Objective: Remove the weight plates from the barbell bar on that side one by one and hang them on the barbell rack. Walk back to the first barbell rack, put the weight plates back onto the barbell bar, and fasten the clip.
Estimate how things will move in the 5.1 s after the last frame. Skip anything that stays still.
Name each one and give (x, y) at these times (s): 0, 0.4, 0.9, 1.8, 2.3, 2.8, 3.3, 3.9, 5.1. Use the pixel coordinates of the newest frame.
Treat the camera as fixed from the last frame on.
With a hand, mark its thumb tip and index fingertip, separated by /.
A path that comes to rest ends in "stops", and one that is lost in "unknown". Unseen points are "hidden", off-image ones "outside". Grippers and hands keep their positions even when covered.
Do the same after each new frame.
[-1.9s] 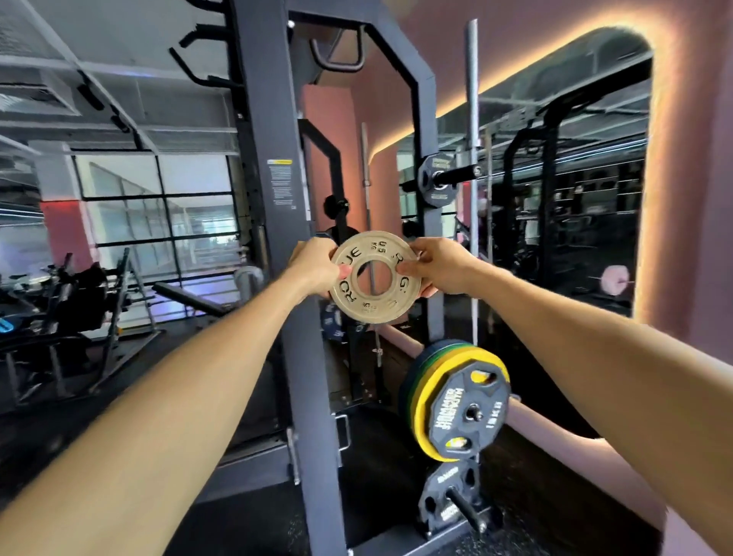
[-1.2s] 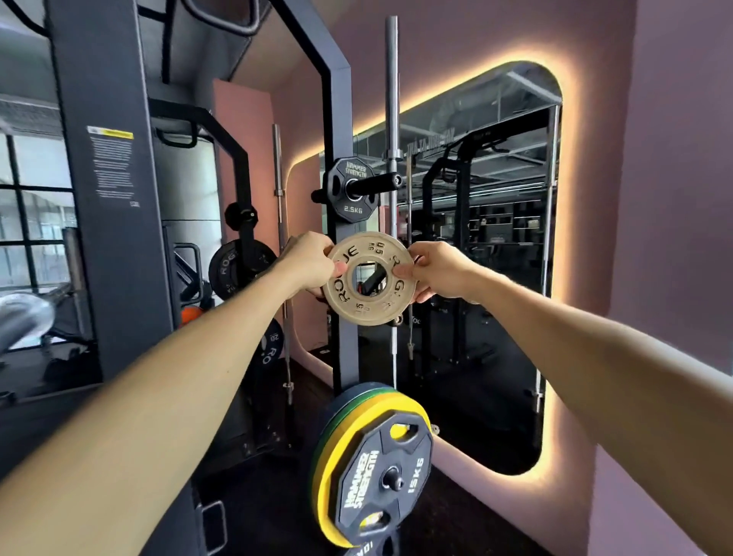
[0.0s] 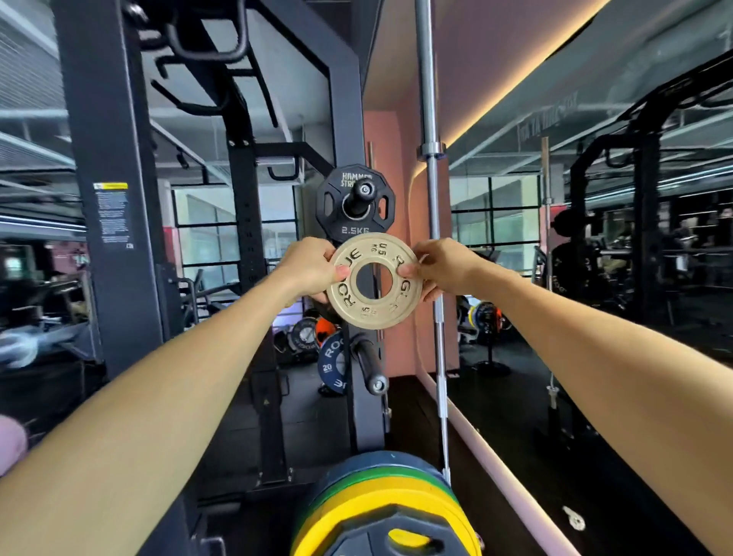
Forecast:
small cream Rogue weight plate: (373, 281) (366, 216) (365, 192) (360, 209) (358, 211) (358, 211) hidden hidden hidden
left hand: (347, 268)/(344, 267) (339, 202)/(336, 200) (343, 178)/(337, 176) (339, 200)/(328, 193) (336, 236)/(326, 227) (268, 365)/(244, 354) outside unknown
right hand: (400, 271)/(403, 269) (390, 206)/(393, 207) (386, 186)/(393, 188) (375, 208)/(388, 220) (370, 235)/(379, 237) (307, 359)/(310, 344) outside outside outside

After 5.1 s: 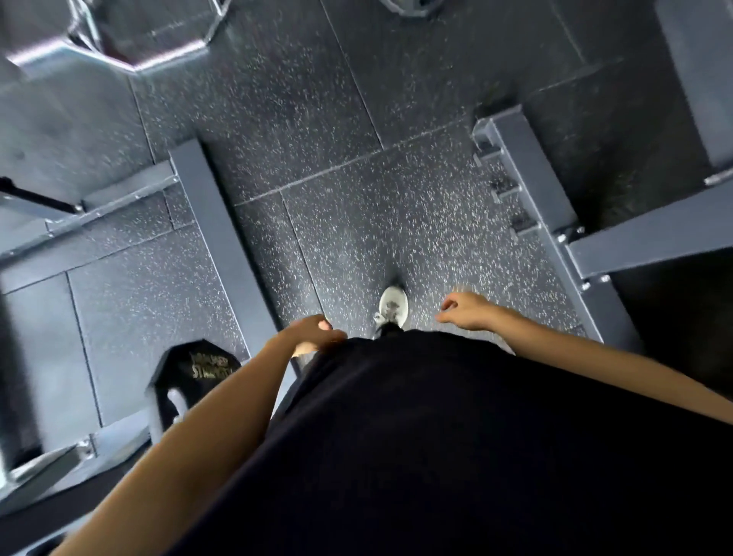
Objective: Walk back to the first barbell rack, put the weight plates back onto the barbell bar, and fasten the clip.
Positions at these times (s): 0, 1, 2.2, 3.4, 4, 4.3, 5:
left hand: (346, 328)/(330, 329) (323, 3)/(314, 19) outside outside outside outside outside
right hand: (433, 313)/(440, 307) (408, 5)/(416, 24) outside outside outside outside outside

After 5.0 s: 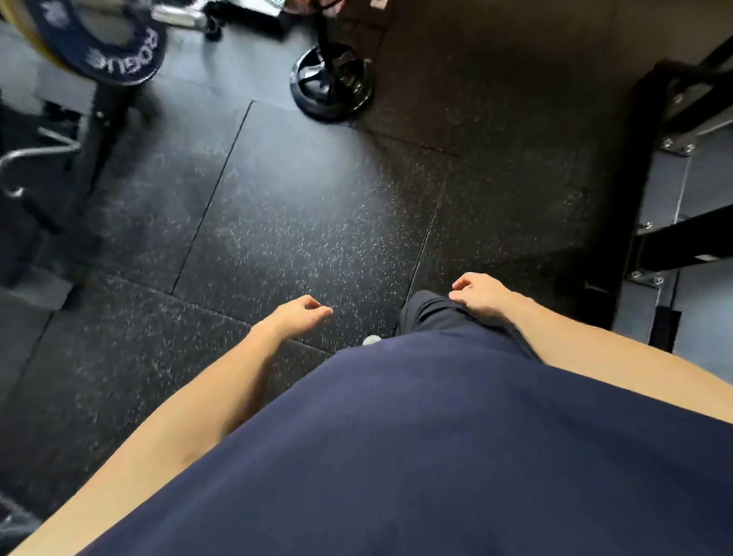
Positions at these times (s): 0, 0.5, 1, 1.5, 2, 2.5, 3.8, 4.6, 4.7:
left hand: (333, 305)/(321, 307) (374, 117)/(364, 127) outside outside outside outside unknown
right hand: (448, 293)/(451, 287) (474, 125)/(478, 128) outside/(481, 7) outside outside outside unknown

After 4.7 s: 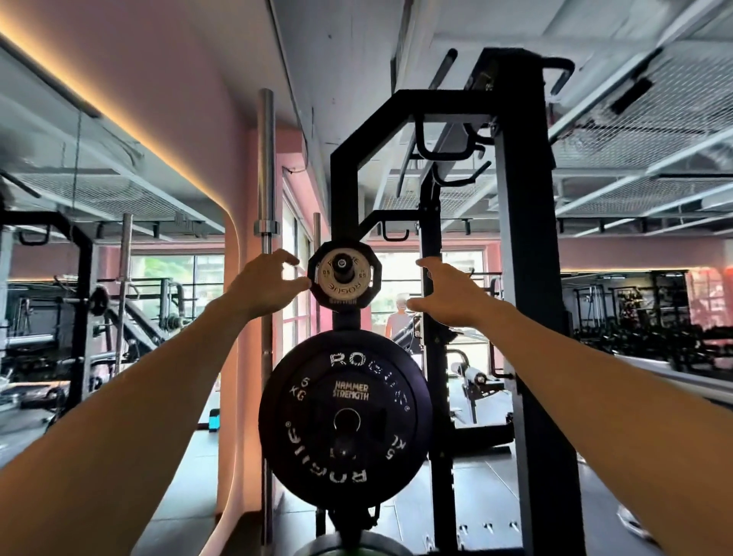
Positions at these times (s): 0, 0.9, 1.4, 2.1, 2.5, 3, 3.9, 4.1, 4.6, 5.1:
small cream Rogue weight plate: (344, 274) (344, 275) (344, 272) (356, 279) (402, 290) (602, 326) outside outside outside outside
left hand: (312, 278)/(298, 259) (325, 267)/(318, 279) (323, 264)/(318, 269) (324, 271)/(321, 274) (364, 281)/(361, 282) (559, 314)/(547, 310) outside outside outside (701, 400)/(707, 391)
right hand: (405, 303)/(416, 258) (362, 275)/(368, 278) (362, 270)/(368, 274) (385, 278)/(395, 280) (440, 293)/(438, 300) (665, 327)/(647, 335) outside outside outside outside

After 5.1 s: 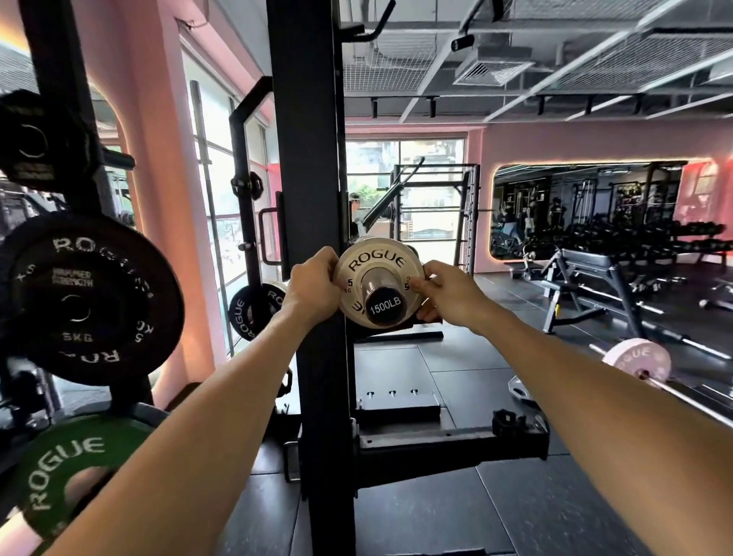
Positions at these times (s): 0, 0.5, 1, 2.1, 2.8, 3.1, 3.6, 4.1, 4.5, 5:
small cream Rogue weight plate: (379, 281) (371, 259) (369, 252) stops
black barbell collar clip: (504, 422) (504, 422) (504, 422) (504, 422) (504, 422) (504, 422) (506, 422) (506, 403) (525, 389) (523, 346)
left hand: (331, 282)/(338, 273) (340, 262)/(342, 257) (342, 254)/(342, 251) (419, 311)/(403, 300) (533, 337)/(512, 323) (526, 365)/(511, 354) (514, 439)/(508, 429) (503, 416)/(498, 412) (518, 404)/(519, 398) (518, 359)/(516, 354)
right hand: (410, 279)/(414, 284) (395, 260)/(399, 263) (389, 251)/(392, 255) (457, 305)/(465, 290) (567, 344)/(577, 327) (549, 369)/(556, 360) (530, 425)/(527, 419) (528, 401)/(524, 401) (547, 384)/(543, 386) (555, 337)/(553, 343)

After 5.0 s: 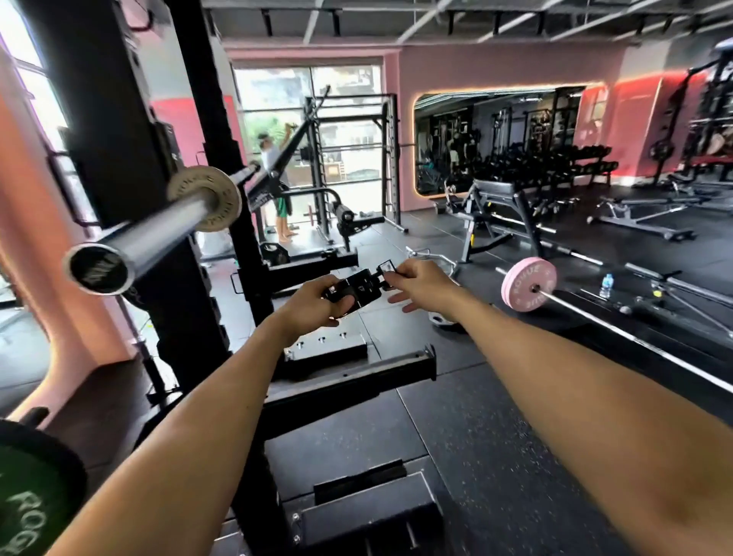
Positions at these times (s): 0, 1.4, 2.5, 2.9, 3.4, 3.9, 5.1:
black barbell collar clip: (359, 288) (21, 295) (138, 263) (163, 234) (197, 206) (213, 202) (209, 200)
left hand: (347, 303)/(348, 297) outside (77, 228)/(116, 259) (122, 206)/(159, 234) (166, 189)/(183, 211) (179, 181)/(195, 204) (189, 182)/(202, 198)
right hand: (382, 275)/(387, 281) (1, 229)/(145, 248) (179, 233)/(178, 264) (189, 226)/(185, 233) (210, 194)/(220, 211) (221, 187)/(231, 207) (195, 167)/(206, 184)

